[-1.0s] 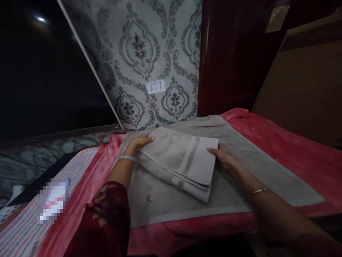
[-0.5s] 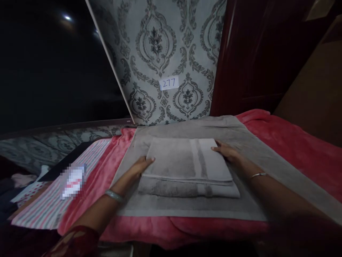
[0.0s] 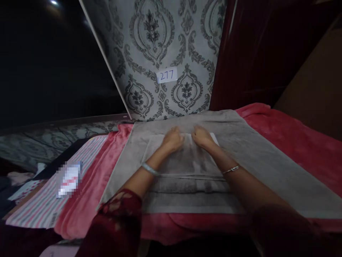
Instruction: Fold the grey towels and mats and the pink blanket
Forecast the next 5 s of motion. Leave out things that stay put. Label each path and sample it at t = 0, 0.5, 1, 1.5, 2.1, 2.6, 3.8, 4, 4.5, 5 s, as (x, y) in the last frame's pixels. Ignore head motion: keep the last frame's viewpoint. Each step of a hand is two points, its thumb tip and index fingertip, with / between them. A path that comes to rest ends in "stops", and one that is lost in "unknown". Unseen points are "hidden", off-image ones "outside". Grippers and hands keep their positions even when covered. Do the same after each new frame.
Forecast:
small folded grey towel: (183, 162) (183, 162) (183, 162) (183, 162) (183, 162) (183, 162) (183, 162) (183, 162) (183, 162) (186, 156)
left hand: (182, 137)/(179, 129) (187, 145)/(182, 138) (157, 145)/(153, 140) (190, 170)/(185, 155) (153, 171)/(152, 159) (164, 157)/(165, 150) (154, 149)/(152, 142) (150, 155)/(151, 148) (139, 184)/(154, 172) (139, 168)/(147, 161)
right hand: (194, 134)/(194, 128) (193, 143)/(195, 137) (193, 143)/(195, 136) (193, 159)/(190, 149) (193, 158)/(191, 148) (197, 148)/(194, 139) (195, 142)/(195, 136) (199, 147)/(197, 139) (228, 190)/(214, 173) (234, 174)/(221, 165)

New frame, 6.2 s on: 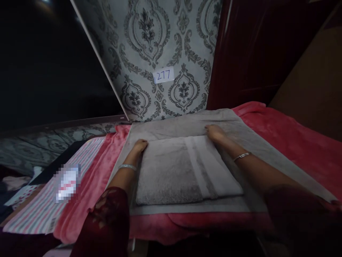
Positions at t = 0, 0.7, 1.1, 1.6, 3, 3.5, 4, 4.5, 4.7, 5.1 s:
left hand: (150, 142)/(149, 142) (179, 148)/(173, 141) (151, 148)/(146, 144) (197, 175)/(191, 160) (178, 148)/(173, 141) (158, 152)/(153, 146) (199, 192)/(188, 169) (155, 184)/(147, 172) (179, 167)/(173, 154) (186, 161)/(180, 149)
right hand: (207, 133)/(203, 130) (192, 142)/(189, 139) (193, 143)/(189, 139) (194, 152)/(189, 145) (192, 144)/(189, 138) stops

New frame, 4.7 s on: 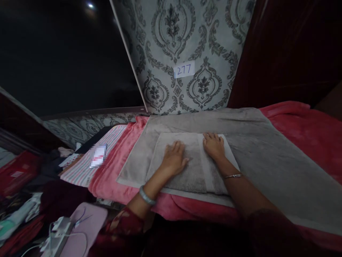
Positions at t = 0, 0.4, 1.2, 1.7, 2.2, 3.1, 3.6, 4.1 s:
left hand: (187, 157)/(183, 145) (195, 154)/(191, 142) (196, 139)/(193, 133) (172, 139)/(170, 133) (206, 173)/(199, 156) (163, 171)/(161, 160) (197, 141)/(197, 135) (192, 138)/(186, 133)
right hand: (205, 139)/(203, 134) (204, 139)/(203, 135) (204, 139)/(203, 133) (204, 139)/(203, 134) (204, 141)/(204, 135) (208, 149)/(206, 140) (204, 138)/(202, 132) (204, 141)/(203, 135)

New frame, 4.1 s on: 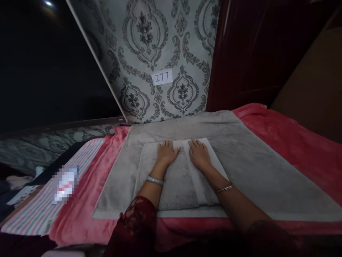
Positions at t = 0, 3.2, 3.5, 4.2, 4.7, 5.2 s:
small folded grey towel: (179, 172) (179, 152) stops
left hand: (179, 147)/(172, 142) (151, 153)/(147, 149) (148, 153)/(146, 148) (192, 169)/(185, 153) (143, 166)/(142, 157) (180, 147)/(178, 138)
right hand: (191, 149)/(189, 142) (211, 151)/(212, 147) (212, 151)/(211, 148) (194, 155)/(191, 146) stops

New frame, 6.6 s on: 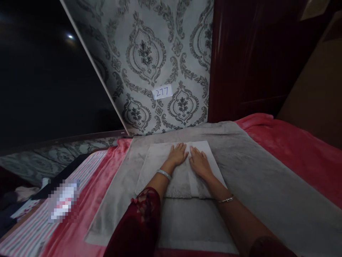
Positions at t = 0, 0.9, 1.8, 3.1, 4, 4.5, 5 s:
small folded grey towel: (179, 169) (179, 169) (180, 168) (182, 168) (179, 177) (178, 178) (174, 169)
left hand: (188, 151)/(188, 144) (182, 175)/(180, 161) (146, 175)/(143, 166) (148, 156)/(146, 156) (147, 172)/(148, 172) (146, 171)/(148, 170) unknown
right hand: (191, 157)/(190, 148) (192, 157)/(190, 148) (205, 150)/(208, 143) (207, 150)/(205, 149) (209, 163)/(210, 167) unknown

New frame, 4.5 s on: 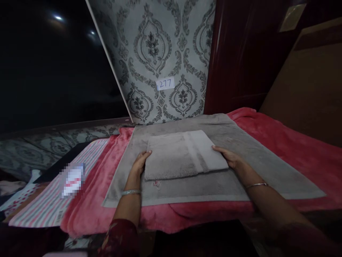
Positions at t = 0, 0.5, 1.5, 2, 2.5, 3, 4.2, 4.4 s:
small folded grey towel: (182, 154) (179, 146) (184, 151) (187, 162) (186, 161) (185, 159) (177, 159) (180, 159)

